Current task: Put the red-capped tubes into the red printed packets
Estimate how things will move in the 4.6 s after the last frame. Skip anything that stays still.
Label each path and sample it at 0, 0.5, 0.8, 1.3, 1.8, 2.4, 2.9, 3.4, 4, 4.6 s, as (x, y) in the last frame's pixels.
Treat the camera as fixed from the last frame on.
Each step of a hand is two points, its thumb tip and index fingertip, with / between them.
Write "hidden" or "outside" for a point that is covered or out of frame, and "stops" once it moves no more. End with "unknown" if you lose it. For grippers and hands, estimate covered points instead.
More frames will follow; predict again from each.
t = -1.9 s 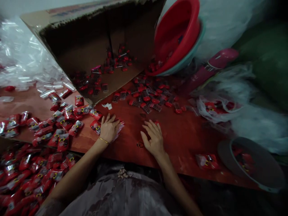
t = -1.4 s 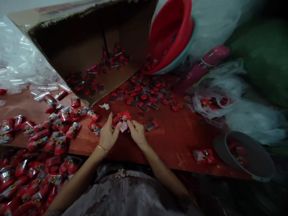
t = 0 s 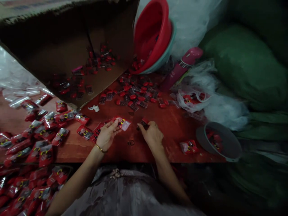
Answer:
red printed packet: (122, 124) (121, 126) (123, 129) (121, 122) (119, 120) (117, 121) (115, 125) (93, 124) (91, 126) (82, 119)
red-capped tube: (143, 124) (138, 130) (133, 138) (129, 131) (126, 129) (123, 128) (120, 129) (99, 127) hidden hidden
left hand: (118, 121)/(116, 123) (118, 123)/(117, 125) (121, 126)/(121, 126) (127, 128)/(124, 126) (122, 126)/(123, 130) (124, 126)/(126, 125) (122, 129)/(125, 131) (102, 126)/(105, 123) (98, 131)/(101, 133) (112, 130)/(111, 123)
right hand: (140, 124)/(148, 124) (141, 131)/(139, 129) (137, 136)/(135, 134) (132, 131)/(130, 129) (130, 131)/(129, 129) (126, 130)/(124, 129) (123, 132)/(123, 130) (103, 132)/(104, 126) (96, 134)/(95, 128) (128, 124)/(127, 115)

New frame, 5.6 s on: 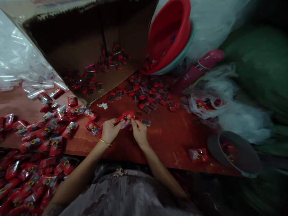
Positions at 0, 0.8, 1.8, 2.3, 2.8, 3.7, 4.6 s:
red printed packet: (128, 118) (126, 121) (128, 125) (129, 125) (127, 123) (96, 120) hidden
red-capped tube: (144, 122) (144, 122) (138, 138) (138, 139) (135, 133) hidden hidden
right hand: (133, 119)/(132, 128) (132, 123)/(129, 129) (144, 140)/(140, 145) (143, 134)/(139, 146) (140, 129)/(136, 139) (129, 119)/(130, 118) (128, 127)/(128, 122)

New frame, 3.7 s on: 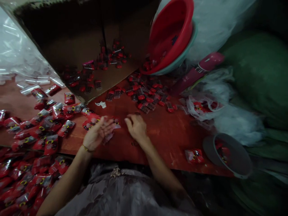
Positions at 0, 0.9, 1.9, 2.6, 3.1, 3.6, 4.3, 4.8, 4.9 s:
red printed packet: hidden (118, 121) (123, 122) (125, 125) (125, 125) (125, 119) (120, 123) (112, 116) (112, 116)
red-capped tube: hidden (144, 126) (144, 125) (140, 136) (135, 135) (135, 130) (128, 128) (119, 122) (119, 121)
left hand: (102, 117)/(105, 118) (119, 121)/(121, 118) (123, 120)/(118, 123) (125, 122)/(122, 124) (129, 126)/(127, 125) (128, 122)/(129, 124) (126, 121)/(126, 123) (120, 122)/(121, 121) (115, 118)/(118, 120)
right hand: (127, 118)/(128, 117) (127, 127)/(127, 121) (144, 129)/(146, 120) (141, 141)/(141, 131) (137, 140)/(137, 130) (133, 134)/(136, 124) (129, 134)/(130, 124) (120, 128)/(121, 127) (120, 127)/(122, 127)

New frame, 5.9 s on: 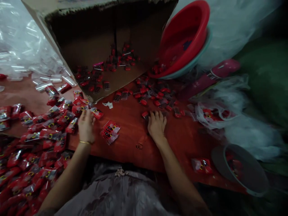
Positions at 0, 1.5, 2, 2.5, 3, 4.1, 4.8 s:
red printed packet: (111, 130) (125, 123) (125, 123) (128, 124) (132, 129) (132, 123) (129, 124)
red-capped tube: (147, 116) (143, 121) (143, 121) (142, 127) (140, 139) (138, 134) (135, 135)
left hand: (91, 111)/(92, 109) (128, 123)/(125, 115) (128, 123)/(125, 123) (128, 119)/(125, 122) (132, 124)/(130, 126) (137, 129)/(135, 128) (139, 128)/(138, 132)
right hand: (149, 117)/(150, 111) (131, 123)/(127, 125) (134, 125)/(129, 123) (147, 129)/(143, 126) (144, 136)/(138, 137) (143, 132)/(137, 132) (140, 132)/(135, 130)

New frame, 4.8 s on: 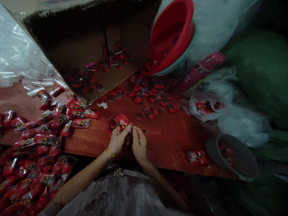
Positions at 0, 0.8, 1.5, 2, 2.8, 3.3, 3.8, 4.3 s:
red printed packet: (123, 122) (85, 119) hidden hidden hidden hidden hidden hidden
red printed packet: hidden (115, 124) (118, 123) (121, 120) (119, 122) (119, 123) (122, 126) (122, 124)
red-capped tube: hidden hidden (139, 118) (141, 122) (139, 123) (139, 129) (135, 136) (134, 134)
left hand: (132, 126)/(132, 129) (91, 118)/(97, 118) (119, 123)/(120, 119) (124, 123)/(122, 120) (119, 118)/(117, 122) (118, 120)/(117, 125) (122, 123)/(122, 125) (129, 127)/(126, 125)
right hand: (135, 129)/(130, 128) (132, 118)/(135, 114) (136, 126)/(135, 121) (126, 123)/(124, 128) (147, 128)/(141, 123) (139, 133)/(139, 126) (136, 142)/(135, 132) (133, 138)/(134, 130)

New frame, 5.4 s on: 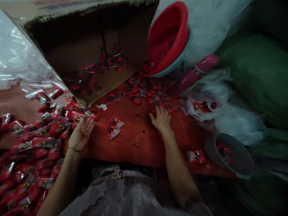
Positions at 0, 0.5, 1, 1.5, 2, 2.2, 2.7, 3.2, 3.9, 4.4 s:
red printed packet: (115, 125) (117, 124) (123, 121) (121, 125) (121, 125) (120, 125) (120, 126) (124, 132) (122, 124) (125, 124)
red-capped tube: (154, 112) (137, 124) (140, 122) (140, 122) (140, 125) (137, 127) (137, 139) (133, 140) (132, 136) (131, 134)
left hand: (84, 120)/(88, 119) (120, 124)/(119, 119) (120, 122)/(122, 118) (120, 123)/(118, 125) (120, 122)/(117, 126) (119, 122)/(115, 126) (119, 123)/(115, 128) (123, 126)/(121, 130) (129, 130)/(128, 131) (130, 130)/(131, 136)
right hand: (149, 114)/(153, 107) (133, 128)/(137, 120) (126, 125)/(126, 121) (128, 124)/(124, 124) (140, 128)/(142, 121) (138, 131)/(139, 124) (142, 139)/(138, 139) (136, 136)/(133, 141) (136, 134)/(131, 135) (136, 133)/(131, 137)

